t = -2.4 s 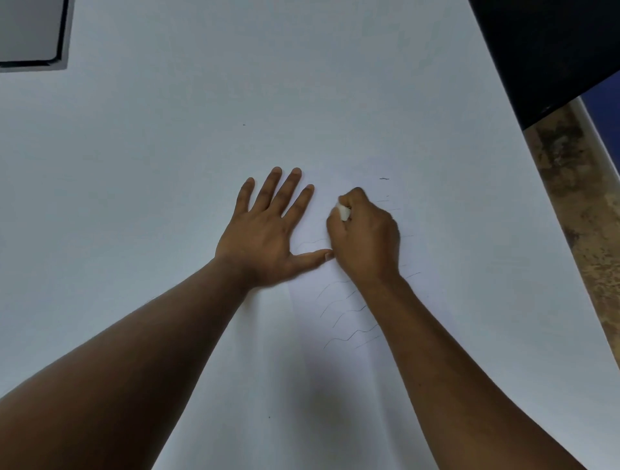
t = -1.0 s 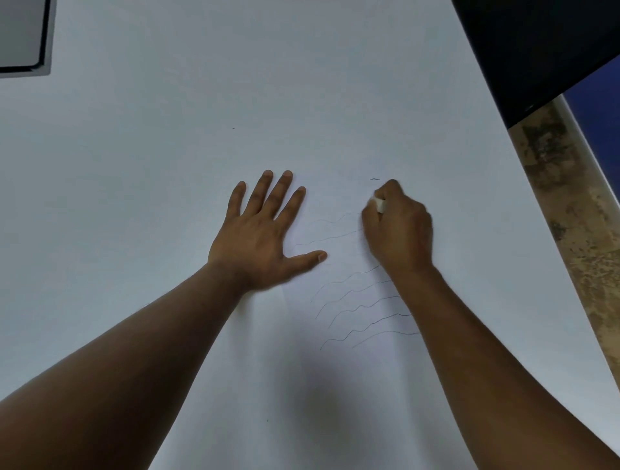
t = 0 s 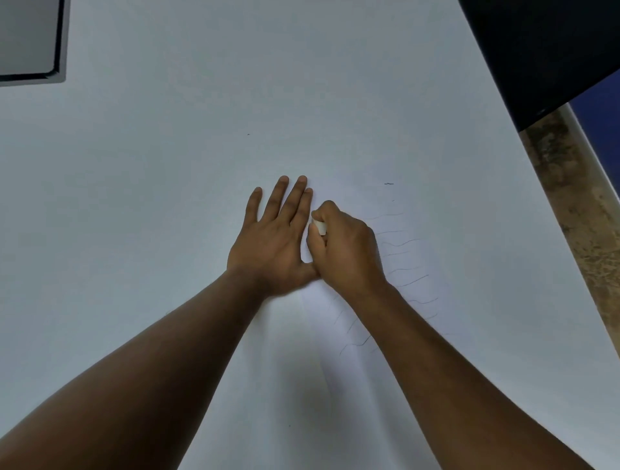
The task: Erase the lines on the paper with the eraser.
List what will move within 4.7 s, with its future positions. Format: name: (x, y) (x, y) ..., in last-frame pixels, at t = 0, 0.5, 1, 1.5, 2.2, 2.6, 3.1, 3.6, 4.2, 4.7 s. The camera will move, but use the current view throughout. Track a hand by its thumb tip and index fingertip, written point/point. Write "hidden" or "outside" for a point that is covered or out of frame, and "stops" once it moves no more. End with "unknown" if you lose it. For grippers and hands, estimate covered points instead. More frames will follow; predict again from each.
small white eraser: (320, 227) (373, 208) (401, 205) (413, 203) (389, 172) (376, 173) (372, 179) (389, 178) (375, 175) (366, 223)
right hand: (315, 221)/(318, 216) (368, 203)/(370, 201) (399, 203)/(401, 205) (410, 202)/(412, 204) (394, 169)/(391, 178) (382, 172)/(379, 179) (382, 183)/(377, 182) (397, 177)/(393, 185) (381, 170)/(378, 176) (376, 219)/(367, 213)

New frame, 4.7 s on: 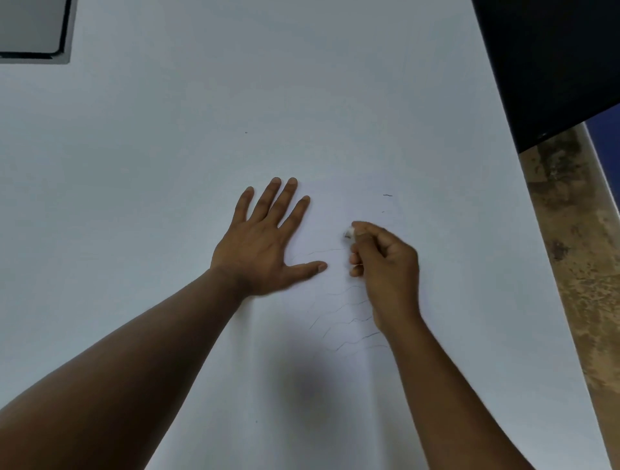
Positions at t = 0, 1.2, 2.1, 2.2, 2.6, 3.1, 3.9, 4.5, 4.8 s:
small white eraser: (351, 234) (318, 227) (329, 234) (346, 236) (339, 235) (342, 234) (355, 231) (342, 232) (362, 222)
left hand: (322, 257)/(304, 190) (318, 269)/(293, 212) (318, 270)/(307, 217) (318, 269)/(306, 217) (318, 270)/(306, 218) (318, 269)/(306, 216) (343, 261)/(323, 204) (343, 260)/(330, 205) (342, 260)/(328, 205)
right hand: (361, 231)/(353, 224) (323, 226)/(325, 224) (335, 230)/(336, 231) (352, 233)/(352, 238) (346, 231)/(348, 234) (347, 231)/(346, 228) (357, 228)/(359, 236) (349, 228)/(349, 227) (372, 216)/(369, 229)

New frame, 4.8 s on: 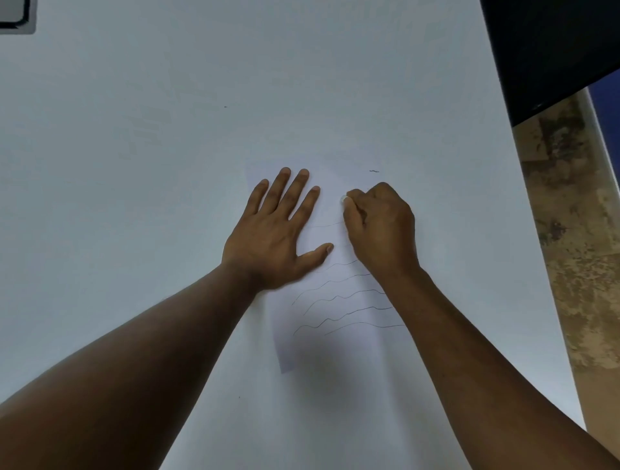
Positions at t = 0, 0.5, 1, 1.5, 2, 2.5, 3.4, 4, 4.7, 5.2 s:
small white eraser: (345, 200) (348, 201) (373, 200) (379, 198) (387, 199) (379, 201) (320, 210) (362, 191) (379, 190) (379, 192)
left hand: (325, 239)/(312, 183) (326, 240)/(311, 183) (326, 239)/(319, 187) (327, 240)/(319, 188) (326, 240)/(319, 188) (326, 239)/(319, 187) (327, 241)/(299, 174) (321, 230)/(294, 170) (365, 178)/(374, 190) (366, 193)/(375, 196)
right hand: (355, 193)/(353, 207) (355, 196)/(354, 202) (383, 197)/(380, 212) (389, 196)/(389, 208) (397, 196)/(397, 211) (388, 199)/(387, 208) (326, 208)/(324, 210) (370, 191)/(362, 186) (391, 189)/(378, 189) (392, 189)/(379, 190)

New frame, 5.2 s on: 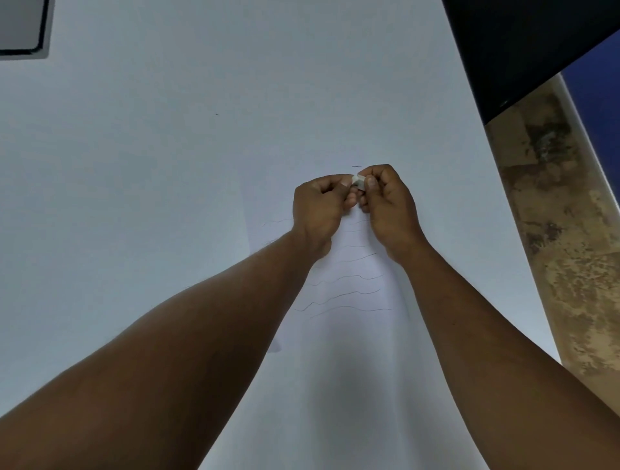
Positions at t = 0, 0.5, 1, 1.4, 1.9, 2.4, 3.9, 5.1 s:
small white eraser: (358, 183) (364, 181) (359, 182) (298, 226) (294, 231) (272, 232) (271, 230) (330, 220)
left hand: (346, 185)/(355, 187) (332, 179)/(331, 170) (282, 233)/(273, 194) (278, 256)/(264, 204) (272, 258)/(254, 199) (272, 258)/(259, 201) stops
right hand: (370, 179)/(358, 181) (376, 177)/(363, 179) (372, 177)/(355, 174) (305, 215)/(297, 219) (287, 232)/(293, 219) (265, 230)/(275, 230) (265, 224)/(271, 214) (327, 216)/(335, 220)

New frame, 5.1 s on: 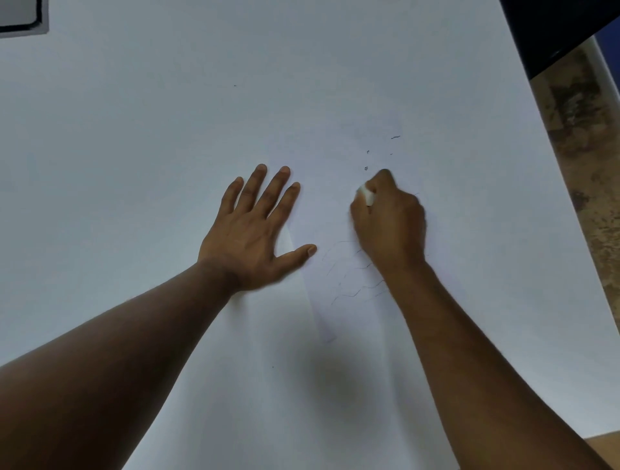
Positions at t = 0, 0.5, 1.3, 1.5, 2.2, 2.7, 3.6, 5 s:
small white eraser: (367, 195) (349, 201) (394, 182) (358, 192) (347, 192) (391, 182) (387, 182) (393, 186)
left hand: (308, 240)/(291, 180) (308, 240)/(291, 180) (328, 230)/(313, 164) (329, 236)/(312, 168) (329, 233)/(308, 167) (330, 234)/(320, 172) stops
right hand: (364, 190)/(373, 194) (346, 198)/(354, 199) (404, 177)/(395, 175) (353, 190)/(353, 188) (351, 185)/(352, 187) (395, 179)/(396, 190) (394, 179)/(395, 196) (402, 182)/(391, 187)

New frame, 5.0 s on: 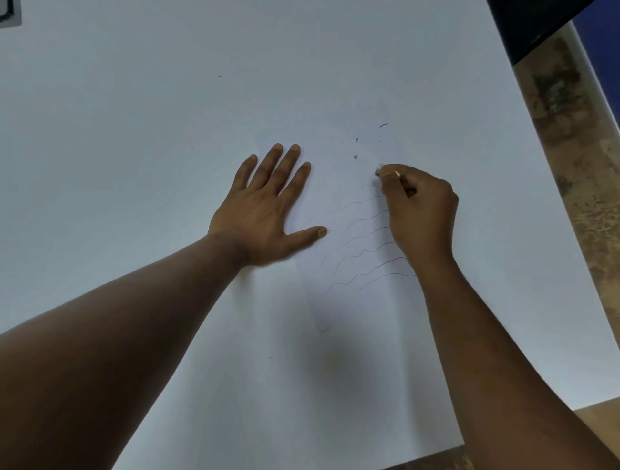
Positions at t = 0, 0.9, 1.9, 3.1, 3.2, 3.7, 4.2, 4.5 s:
small white eraser: (383, 172) (371, 177) (366, 191) (380, 186) (393, 186) (396, 192) (394, 186) (416, 181)
left hand: (322, 223)/(306, 159) (338, 228)/(319, 156) (355, 233)/(337, 167) stops
right hand: (391, 169)/(380, 174) (371, 180)/(364, 172) (362, 186)/(368, 186) (380, 178)/(387, 181) (392, 181)/(401, 184) (395, 185)/(402, 188) (391, 182)/(396, 183) (418, 176)/(422, 178)

